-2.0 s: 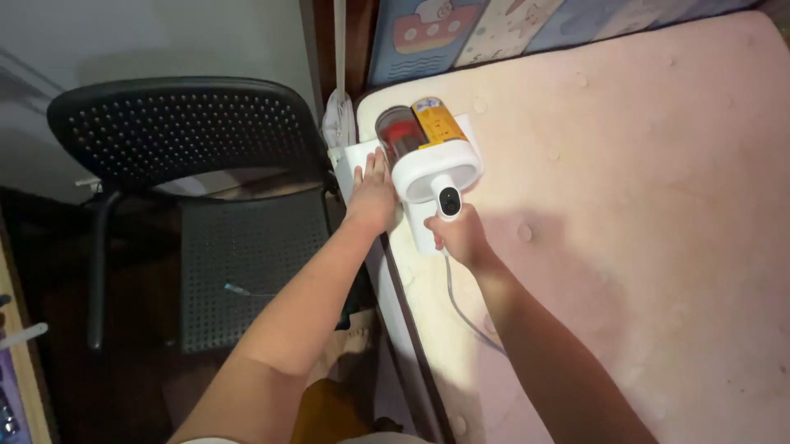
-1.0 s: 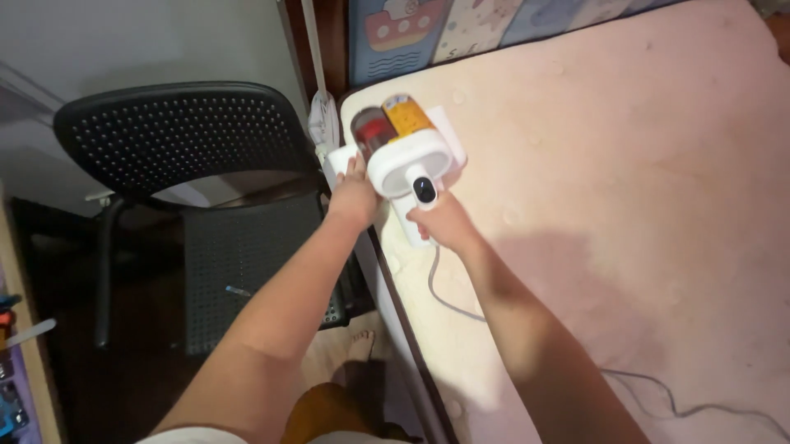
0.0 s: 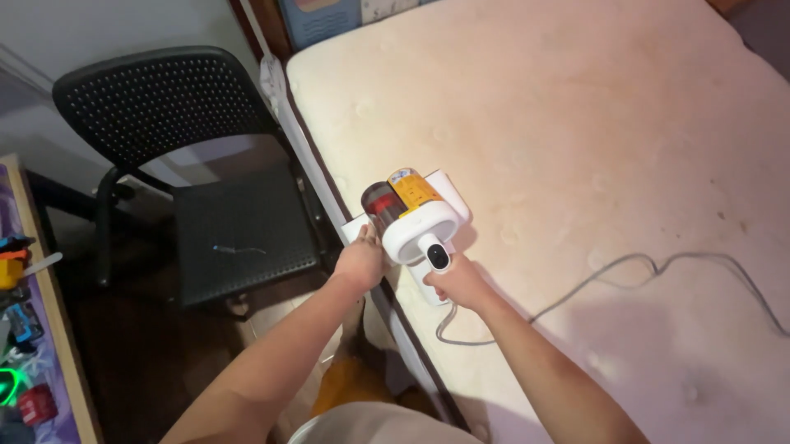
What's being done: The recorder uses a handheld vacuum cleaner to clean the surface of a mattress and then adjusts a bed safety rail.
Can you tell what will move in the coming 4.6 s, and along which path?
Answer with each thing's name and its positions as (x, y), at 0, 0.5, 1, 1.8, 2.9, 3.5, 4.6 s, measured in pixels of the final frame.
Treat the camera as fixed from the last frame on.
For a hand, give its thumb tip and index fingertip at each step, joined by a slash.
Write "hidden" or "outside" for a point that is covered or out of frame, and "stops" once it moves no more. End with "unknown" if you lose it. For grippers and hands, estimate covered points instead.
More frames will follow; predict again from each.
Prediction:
white handheld mattress vacuum: (413, 223) (452, 281) (446, 271) (367, 212) (325, 140) (337, 150) (474, 251)
left hand: (382, 267)/(374, 235) (414, 323)/(408, 276) (407, 307)/(404, 272) (347, 260)/(354, 230) (306, 191)/(305, 160) (320, 197)/(315, 175) (428, 288)/(428, 247)
right hand: (426, 279)/(432, 275) (463, 341)/(469, 316) (458, 330)/(463, 312) (378, 263)/(382, 259) (331, 189)/(338, 188) (345, 199)/(350, 186) (480, 309)/(489, 307)

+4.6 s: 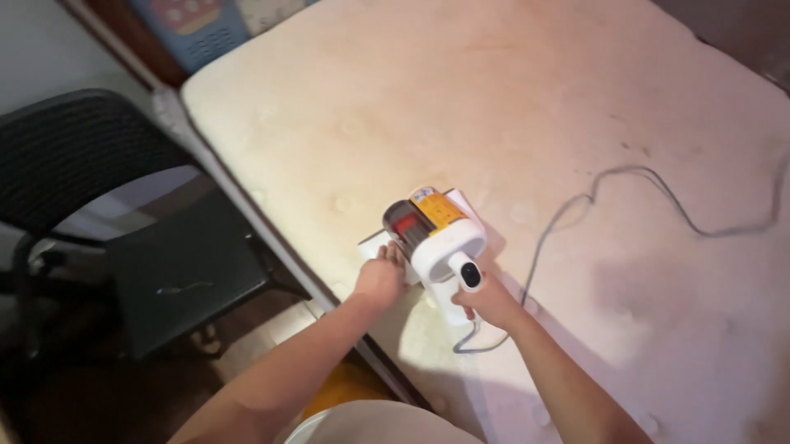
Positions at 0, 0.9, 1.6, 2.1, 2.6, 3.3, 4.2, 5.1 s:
white handheld mattress vacuum: (438, 242) (455, 219) (383, 143) (349, 89) (309, 45) (371, 139) (464, 265) (439, 185)
left hand: (404, 289)/(394, 248) (425, 267)/(410, 228) (366, 194)/(349, 159) (327, 159)/(316, 108) (297, 103)/(283, 66) (346, 178)/(343, 155) (425, 295)/(422, 259) (419, 231)/(405, 199)
right hand: (454, 298)/(463, 294) (478, 272)/(486, 273) (405, 187)/(410, 179) (369, 137)/(375, 136) (325, 92)/(332, 94) (376, 187)/(382, 183) (465, 321)/(466, 322) (458, 225)/(461, 228)

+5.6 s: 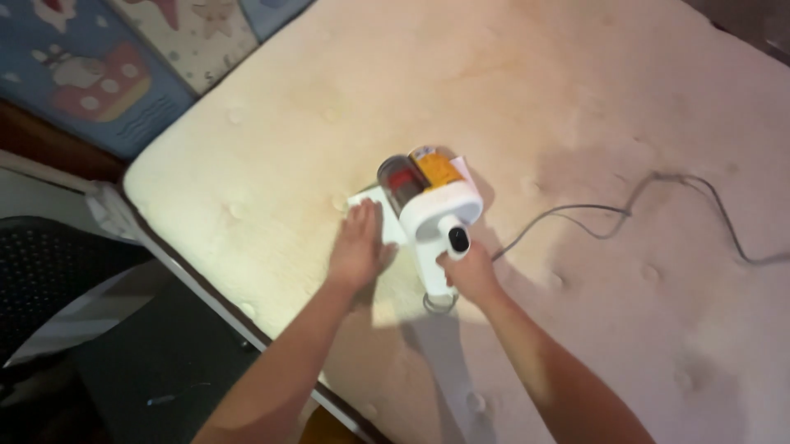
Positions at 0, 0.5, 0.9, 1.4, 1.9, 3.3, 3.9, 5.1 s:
white handheld mattress vacuum: (431, 206) (411, 119) (398, 68) (395, 37) (464, 123) (550, 310) (595, 170) (525, 440)
left hand: (392, 246)/(372, 203) (340, 237)/(318, 204) (347, 255)/(326, 220) (346, 254)/(325, 220) (342, 249)/(319, 219) (386, 288)/(370, 255) (394, 284)/(379, 251) (374, 288)/(361, 256)
right hand: (440, 258)/(445, 264) (420, 169)/(421, 177) (405, 115)/(407, 120) (405, 82)/(405, 85) (472, 171)/(472, 177) (539, 366)/(538, 372) (581, 205)/(579, 212) outside

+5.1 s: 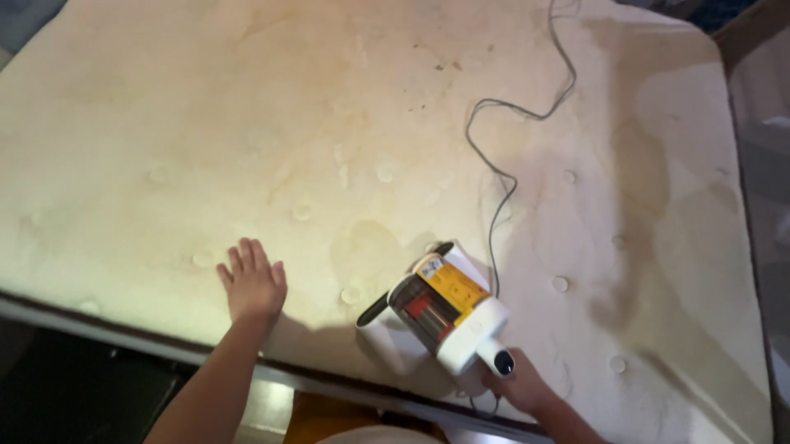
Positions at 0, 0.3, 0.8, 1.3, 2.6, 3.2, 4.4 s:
white handheld mattress vacuum: (454, 321) (383, 287) (219, 322) (121, 307) (15, 250) (104, 215) hidden
left hand: (279, 265)/(252, 241) (255, 289)/(241, 270) (202, 380)/(161, 366) (119, 356)/(79, 341) (29, 304)/outside (93, 267)/(56, 240) outside
right hand: (484, 380)/(485, 380) (436, 328)/(437, 308) (280, 346)/(280, 334) (179, 342)/(189, 340) (77, 259)/(101, 278) (150, 261)/(167, 263) outside

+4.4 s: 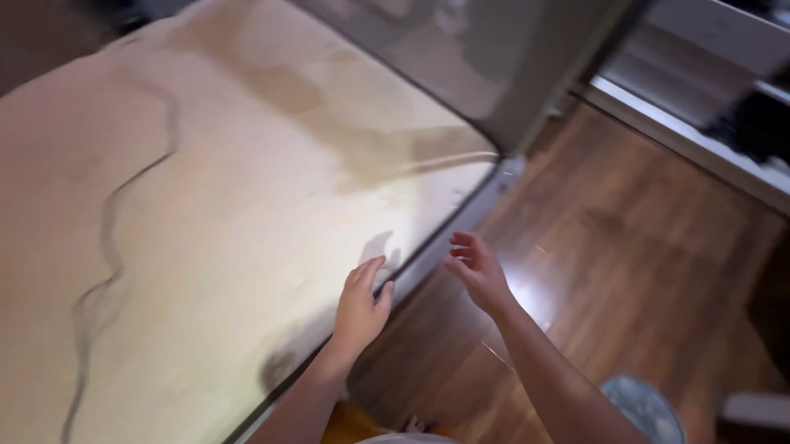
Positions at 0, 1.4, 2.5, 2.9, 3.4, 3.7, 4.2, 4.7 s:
gray mesh bed safety rail: (475, 49) (541, 20) outside (500, 26) (494, 57) (491, 67) (487, 73) (471, 89)
left hand: (388, 284)/(381, 258) (565, 155)/(548, 140) (556, 117)/(546, 117) (543, 107)/(532, 100) (542, 150)/(538, 146) (519, 157)/(507, 163) (512, 160)/(513, 160) (505, 163)/(500, 164)
right hand: (447, 259)/(453, 235) (585, 139)/(580, 118) (556, 122)/(550, 98) (560, 105)/(542, 84) (544, 122)/(533, 97) (531, 130)/(538, 100) (524, 130)/(536, 98) (515, 130)/(530, 99)

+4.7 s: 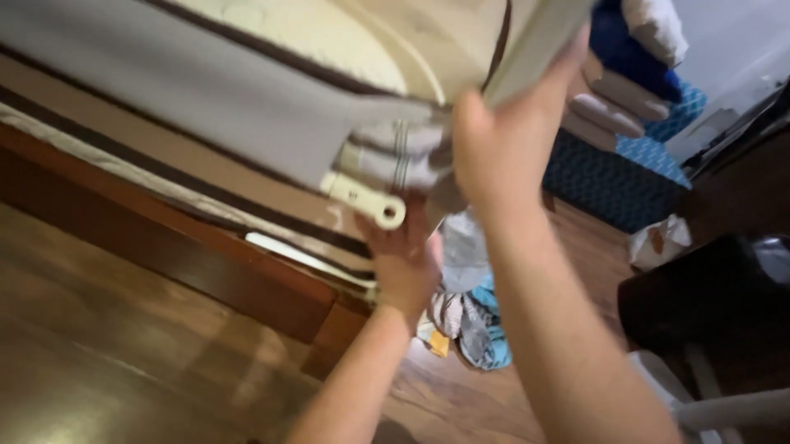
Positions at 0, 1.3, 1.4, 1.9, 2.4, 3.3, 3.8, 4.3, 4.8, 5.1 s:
gray mesh bed safety rail: (537, 43) outside outside outside outside (452, 7) stops
left hand: (428, 231)/(413, 194) (442, 235)/(435, 220) (443, 236)/(433, 221) (440, 245)/(431, 237) (444, 252)/(435, 246) (483, 298)/(479, 284) outside outside outside (770, 50)/(752, 56)
right hand: (481, 111)/(579, 25) (432, 208)/(459, 185) (431, 215)/(457, 193) (424, 215)/(441, 181) (437, 220)/(455, 180) outside outside outside outside outside

